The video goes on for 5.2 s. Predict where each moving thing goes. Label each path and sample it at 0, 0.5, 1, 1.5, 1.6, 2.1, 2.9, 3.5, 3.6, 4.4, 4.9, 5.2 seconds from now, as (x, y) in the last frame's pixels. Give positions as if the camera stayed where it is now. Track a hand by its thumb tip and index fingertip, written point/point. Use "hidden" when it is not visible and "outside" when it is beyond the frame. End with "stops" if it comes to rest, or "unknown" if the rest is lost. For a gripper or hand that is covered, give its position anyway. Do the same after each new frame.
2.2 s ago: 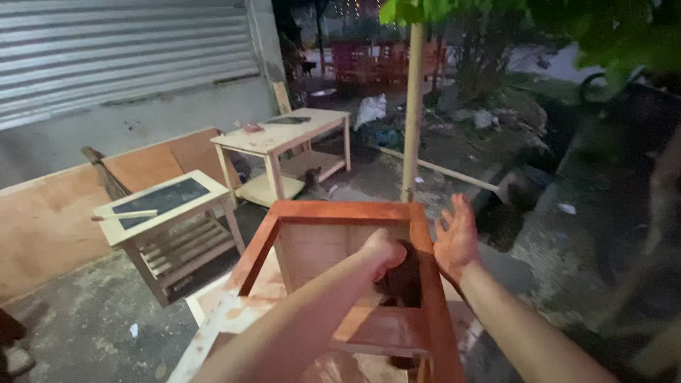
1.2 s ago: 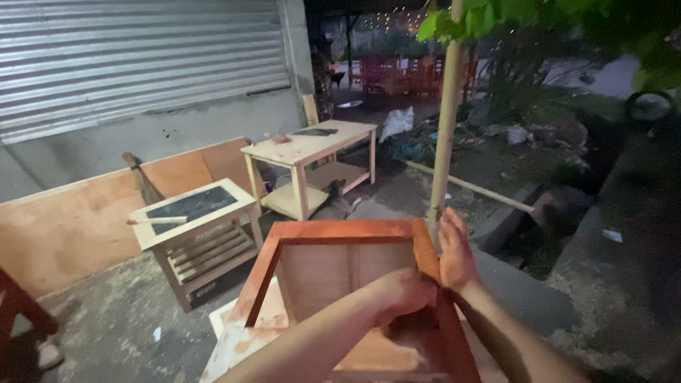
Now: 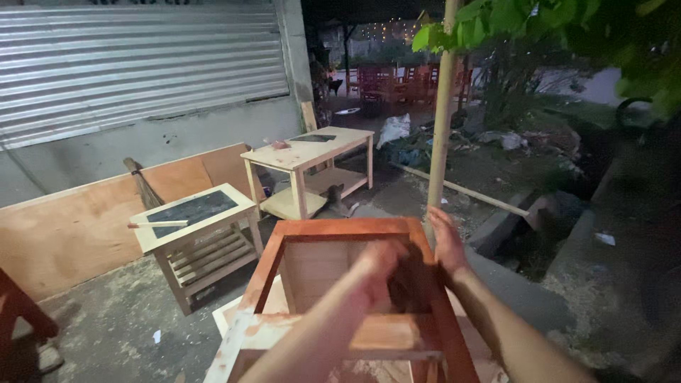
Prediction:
brown staining rag: (411, 277) (408, 226) (487, 250) (432, 246) (424, 232) (413, 214) outside (463, 270) (408, 245) (325, 305) (391, 297) (291, 300)
small partly red-stained wooden table: (346, 317) (347, 320) (362, 325) (347, 326) (348, 324) (346, 319) (356, 314) (368, 324) (370, 318) stops
left hand: (409, 249)/(425, 250) (366, 211)/(380, 206) (347, 286)/(339, 275) (338, 300)/(326, 302) (332, 303)/(322, 303) (332, 301)/(322, 303) (349, 271)/(339, 267) (309, 328)/(264, 292) (319, 329)/(273, 296) (309, 334)/(285, 317) (314, 329)/(295, 312) (313, 327)/(297, 313)
right hand: (435, 209)/(426, 196) (432, 189)/(416, 183) (504, 246)/(510, 203) (419, 253)/(430, 231) (409, 238)/(422, 215) (395, 221)/(402, 197) outside/(490, 336) (458, 252)/(480, 199) (411, 241)/(434, 190) (321, 311)/(315, 289) (374, 290)/(383, 272) (290, 309)/(286, 288)

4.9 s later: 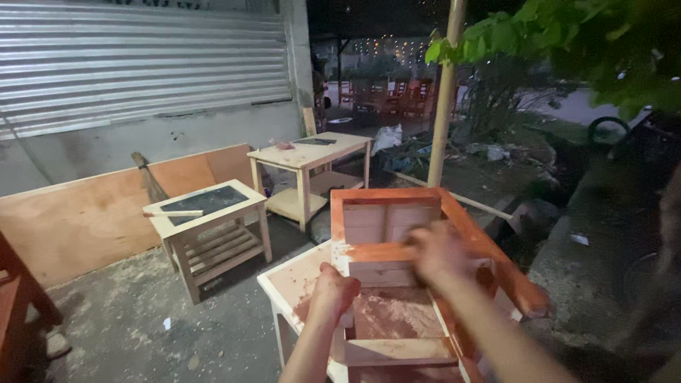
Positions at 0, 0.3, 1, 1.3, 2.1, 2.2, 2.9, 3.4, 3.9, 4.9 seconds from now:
brown staining rag: (419, 255) (337, 257) (404, 250) (381, 257) (419, 251) (389, 274) (451, 246) (341, 262) (460, 254) (466, 337)
small partly red-stained wooden table: (399, 274) (398, 274) (391, 274) (389, 268) (385, 267) (384, 265) (384, 268) (383, 259) (392, 267) (391, 266)
left hand: (352, 285)/(332, 273) (353, 281)/(336, 273) (343, 290)/(324, 271) (368, 289)/(331, 273) (355, 294)/(315, 281) (349, 294)/(309, 277) (359, 287)/(325, 254) (361, 280)/(328, 255) (380, 284)/(325, 262) (446, 288)/(446, 280)
right hand: (406, 249)/(411, 237) (337, 263)/(332, 248) (393, 257)/(396, 240) (350, 257)/(348, 244) (402, 235)/(404, 225) (362, 252)/(362, 243) (440, 228)/(444, 216) (342, 272)/(334, 258) (453, 257)/(466, 226) (481, 325)/(476, 310)

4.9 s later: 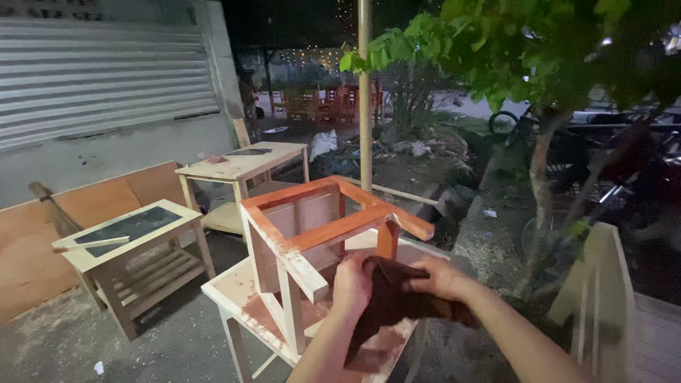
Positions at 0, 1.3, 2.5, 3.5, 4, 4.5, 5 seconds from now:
brown staining rag: (394, 298) (331, 281) (306, 266) (329, 290) (349, 270) (379, 261) (382, 255)
left hand: (372, 259)/(372, 253) (292, 266)/(253, 250) (291, 280)/(244, 262) (290, 286)/(253, 259) (295, 287)/(240, 262) (284, 287)/(239, 262) (284, 288)/(236, 263)
right hand: (405, 287)/(401, 277) (299, 318)/(299, 311) (299, 293)/(299, 280) (335, 257)/(322, 239) (312, 270)/(310, 242) (360, 251)/(365, 223) (358, 242)/(369, 212)

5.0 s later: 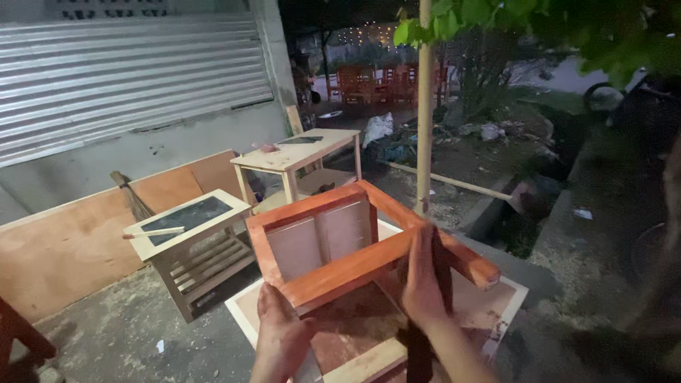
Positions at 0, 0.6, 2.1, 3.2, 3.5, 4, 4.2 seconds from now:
brown staining rag: (438, 287) (437, 306) (498, 330) (374, 314) (357, 346) (335, 325) (329, 338)
small partly red-stained wooden table: (349, 277) (351, 281) (353, 281) (357, 277) stops
left hand: (313, 319)/(261, 283) (315, 315)/(280, 285) (326, 317)/(271, 283) (285, 292)/(269, 284) (287, 286)/(271, 273) stops
right hand: (408, 265)/(423, 231) (418, 266)/(413, 239) (464, 291)/(455, 263) (311, 335)/(301, 300) (343, 342)/(323, 325) (333, 324)/(321, 307) (339, 328)/(320, 321)

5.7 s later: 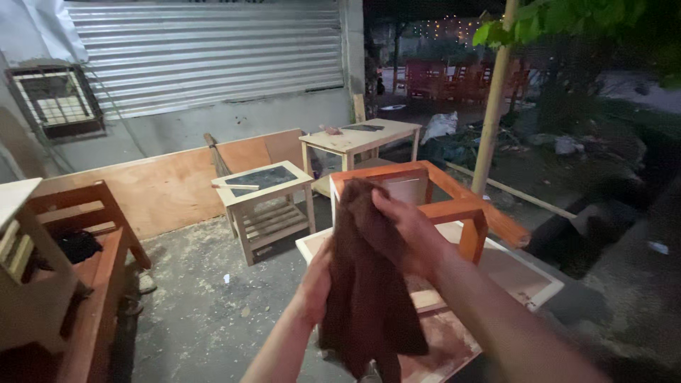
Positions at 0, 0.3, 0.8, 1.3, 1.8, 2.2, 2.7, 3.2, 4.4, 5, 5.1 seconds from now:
brown staining rag: (367, 277) (340, 232) (368, 257) (344, 228) (345, 242) (363, 278) (371, 305) (359, 293) (370, 290) (386, 268) (397, 278)
left hand: (339, 246)/(350, 229) (321, 221)/(324, 209) (374, 251)/(374, 235) (352, 203)/(335, 191) (362, 214)/(359, 206) (368, 267)/(366, 257) (381, 265)/(365, 246) (365, 257)/(361, 249) (373, 269)/(378, 256) (413, 241)/(422, 237) (453, 282)/(457, 263)
right hand: (377, 194)/(355, 198) (351, 154)/(329, 164) (395, 211)/(396, 195) (397, 230)/(405, 191) (412, 240)/(425, 204) (411, 253)/(414, 233) (413, 257)/(389, 263) (400, 246)/(371, 248) (408, 247)/(378, 243) (485, 265)/(455, 260) (497, 253)/(469, 245)

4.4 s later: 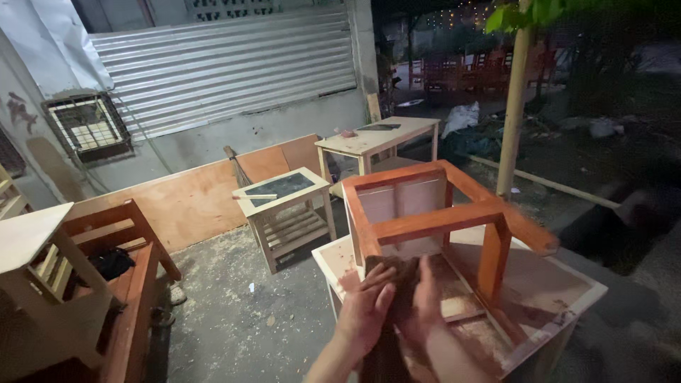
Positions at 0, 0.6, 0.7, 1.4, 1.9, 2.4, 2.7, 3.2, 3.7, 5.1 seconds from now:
brown staining rag: (388, 303) (405, 279) (417, 289) (436, 312) (374, 251) (406, 276) (479, 310) (534, 344) (539, 365) (442, 244)
small partly red-stained wooden table: (426, 243) (449, 245) (449, 244) (441, 246) (453, 257) (458, 262) (466, 263) (458, 259) (448, 248) (456, 257)
left hand: (391, 280)/(395, 266) (432, 248)/(443, 243) (479, 292)/(483, 271) (452, 269)/(457, 261) (387, 213)/(386, 202) (468, 269)/(465, 253) (564, 329)/(563, 311) (559, 290)/(581, 290) (518, 321)/(529, 294) (425, 231)/(400, 186)
right hand: (428, 255)/(395, 252) (515, 272)/(481, 266) (528, 259)/(495, 252) (502, 289)/(501, 277) (519, 333)/(542, 287) (630, 328)/(591, 317) (654, 333)/(622, 324) outside/(610, 357) (594, 316)/(599, 291) (411, 239)/(426, 216)

